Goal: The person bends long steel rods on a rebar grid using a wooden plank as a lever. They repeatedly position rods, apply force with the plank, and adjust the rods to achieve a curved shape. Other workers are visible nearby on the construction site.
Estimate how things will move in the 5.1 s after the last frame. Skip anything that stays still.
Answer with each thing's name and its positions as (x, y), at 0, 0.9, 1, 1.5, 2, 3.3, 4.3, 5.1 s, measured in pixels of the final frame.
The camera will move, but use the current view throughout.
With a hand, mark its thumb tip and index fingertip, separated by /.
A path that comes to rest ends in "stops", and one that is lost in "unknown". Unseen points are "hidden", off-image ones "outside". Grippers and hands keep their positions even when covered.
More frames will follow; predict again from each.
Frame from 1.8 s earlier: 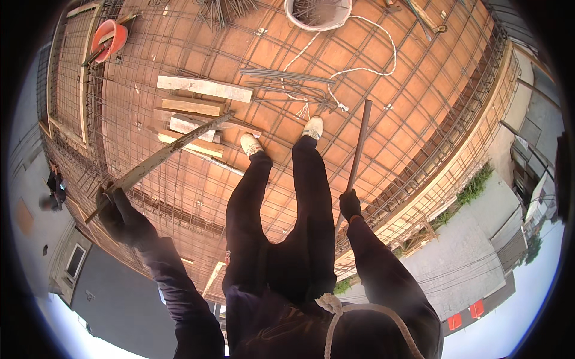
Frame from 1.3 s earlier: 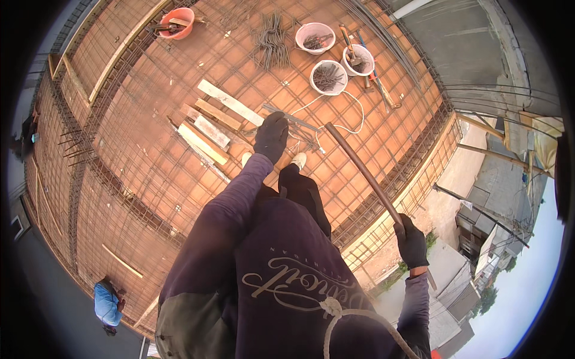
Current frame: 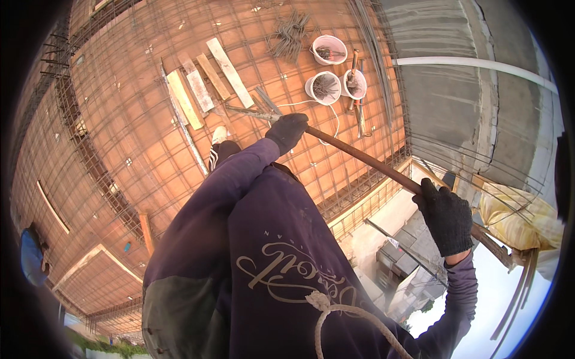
long weathered gray metal pipe: (258, 115) (238, 107) (232, 107) (229, 102) hidden (205, 82) (231, 103) (235, 94)
rusty brown metal pipe: (395, 175) (368, 158) (362, 156) (363, 151) (302, 141) (244, 104) (294, 35) (358, 37)
thin steel rod: hidden hidden hidden hidden hidden hidden (278, 79) (304, 61)
left hand: (300, 130)/(302, 128) (281, 117)/(279, 107) (277, 117)/(274, 106) (262, 116)/(262, 101) (237, 104)/(227, 91) (186, 85)/(179, 76) (273, 80)/(270, 74) (280, 65)/(278, 58)
right hand: (418, 199)/(430, 193) (404, 192)/(427, 199) (401, 192)/(425, 198) (396, 180)/(422, 184) (340, 171)/(356, 175) (273, 112)/(280, 116) (281, 87)/(285, 85) (321, 67)/(324, 67)

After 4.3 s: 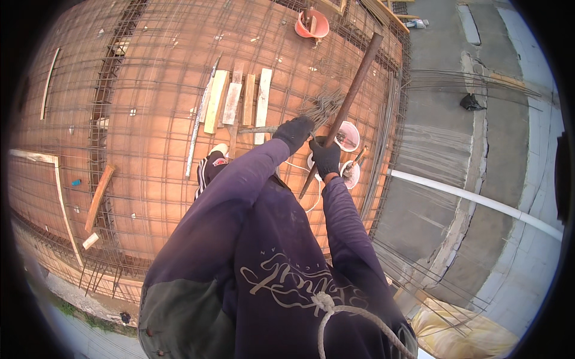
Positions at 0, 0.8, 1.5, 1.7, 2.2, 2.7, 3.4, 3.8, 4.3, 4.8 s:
long weathered gray metal pipe: (265, 129) (270, 124) (262, 127) (260, 127) hidden hidden hidden hidden (272, 115) (275, 114)
rusty brown metal pipe: (344, 109) (385, 135) (343, 109) (346, 114) (315, 186) (301, 184) (294, 181) (285, 169) (263, 159) (271, 168)
thin steel rod: (312, 135) (338, 133) (315, 132) (313, 133) (295, 115) (284, 114) (285, 116) hidden hidden hidden
left hand: (308, 133)/(308, 127) (319, 125)/(320, 118) (311, 130)/(310, 124) (307, 129)/(306, 123) (288, 105)/(288, 99) (280, 104)/(281, 98) (284, 107)/(285, 102) (278, 113)/(281, 106) (262, 108)/(266, 99) (262, 111)/(265, 102)
right hand: (311, 141)/(314, 142) (350, 144)/(349, 145) (314, 141)/(316, 144) (313, 142)/(313, 146) (312, 212)/(311, 221) (302, 210)/(303, 214) (295, 210)/(297, 217) (286, 197)/(288, 204) (272, 186)/(275, 191) (283, 191)/(286, 197)

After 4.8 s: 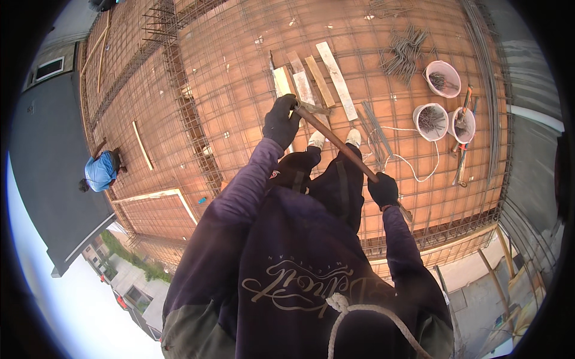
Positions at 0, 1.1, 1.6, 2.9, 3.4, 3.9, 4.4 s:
long weathered gray metal pipe: (313, 108) (305, 107) (307, 106) (359, 165) (357, 143) (323, 120) (321, 119)
rusty brown metal pipe: (350, 154) (337, 149) (336, 147) (448, 308) (408, 215) (381, 160) (389, 182)
thin steel rod: hidden hidden hidden (400, 245) (381, 178) (365, 142) hidden
left hand: (297, 113)/(294, 103) (288, 113)/(285, 103) (290, 112)/(287, 104) (368, 205)/(371, 199) (336, 144)/(333, 136) (333, 130)/(308, 125) (330, 133)/(307, 129)
right hand: (368, 176)/(374, 181) (357, 166)/(361, 168) (355, 161)/(360, 162) (406, 288)/(402, 287) (391, 218)/(387, 220) (373, 158)/(371, 160) (380, 179)/(380, 185)

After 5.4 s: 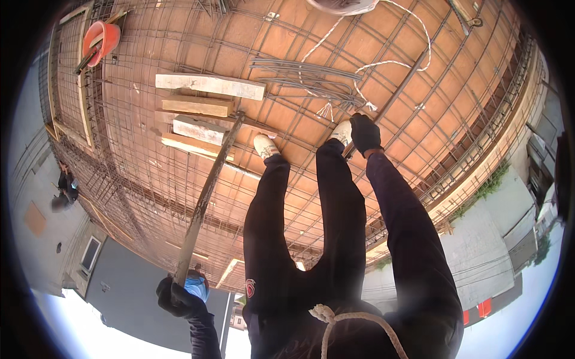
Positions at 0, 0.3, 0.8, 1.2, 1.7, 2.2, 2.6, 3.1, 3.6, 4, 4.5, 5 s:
long weathered gray metal pipe: (207, 191) (184, 236) (194, 256) (170, 242) (173, 241) (183, 231) (188, 228) (208, 272) (170, 191) (182, 174) (151, 211) (158, 232)
thin steel rod: (314, 95) (324, 194) (285, 352) outside (172, 344) (214, 312) (226, 304) (207, 299) (118, 293) (120, 289) (124, 284) (147, 253)
thin steel rod: hidden hidden hidden hidden hidden hidden hidden hidden hidden (307, 64) (315, 102) (195, 337)
left hand: (169, 286)/(166, 283) (186, 266)/(177, 264) (201, 261)/(184, 246) (210, 260)/(188, 243) (215, 265)/(204, 252) (238, 266)/(235, 257) (246, 263)/(243, 255) (208, 270)/(200, 269) (126, 269)/(123, 263) (114, 267)/(114, 267) (133, 257)/(123, 251) (149, 255)/(141, 249)
right hand: (352, 113)/(354, 114) (363, 235)/(367, 230) outside outside outside (210, 327)/(239, 324) (218, 321)/(256, 310) (220, 317)/(226, 301) (359, 122)/(365, 125) (347, 70)/(348, 67) (373, 133)/(373, 128) outside

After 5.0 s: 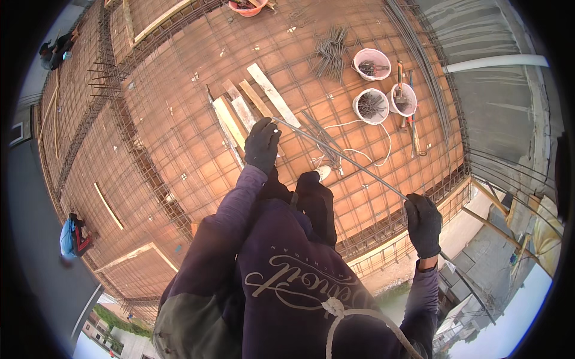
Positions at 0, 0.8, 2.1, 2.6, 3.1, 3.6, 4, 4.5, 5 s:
long weathered gray metal pipe: (286, 130) (290, 148) (263, 144) (260, 145) (266, 148) (265, 148) (262, 147) stops
thin steel rod: (276, 131) (294, 140) (313, 145) (313, 144) (321, 147) (314, 147) (310, 148) stops
thin steel rod: (346, 158) (357, 143) (327, 149) (304, 154) (307, 149) stops
left hand: (278, 133)/(275, 126) (288, 144)/(286, 137) (299, 149)/(302, 142) (302, 148)/(301, 145) (311, 150)/(309, 148) (309, 150)/(308, 147) (306, 150)/(304, 148) (303, 149)/(300, 147) (299, 150)/(301, 146)
right hand: (409, 203)/(410, 197) (445, 173)/(446, 171) (408, 157)/(414, 156) (349, 156)/(358, 148) (314, 150)/(322, 145) (313, 152)/(313, 144) (311, 151)/(312, 148) (306, 144)/(303, 145) (306, 144)/(302, 145)

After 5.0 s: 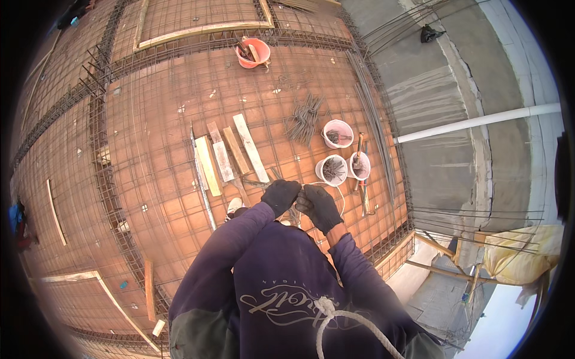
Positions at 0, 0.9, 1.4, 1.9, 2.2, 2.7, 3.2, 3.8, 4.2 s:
long weathered gray metal pipe: (261, 185) (263, 187) (272, 183) stops
thin steel rod: (307, 192) (306, 195) (324, 186) (330, 188) (324, 189) (321, 188) (330, 189) (326, 187) (321, 187)
thin steel rod: (307, 190) (307, 193) (324, 184) (330, 186) (324, 187) (322, 186) (330, 187) (326, 186) (322, 185)
left hand: (294, 194)/(295, 191) (300, 196)/(300, 189) (311, 189)/(314, 184) (312, 192)/(317, 185) (311, 191)/(314, 187) (310, 191)/(310, 187) stops
right hand: (309, 187)/(303, 188) (313, 194)/(311, 194) (345, 174)/(329, 182) (343, 175)/(333, 195) (331, 181)/(328, 197) (331, 182)/(330, 197) (347, 178)/(341, 198) (336, 180)/(334, 195) (329, 178)/(327, 194)

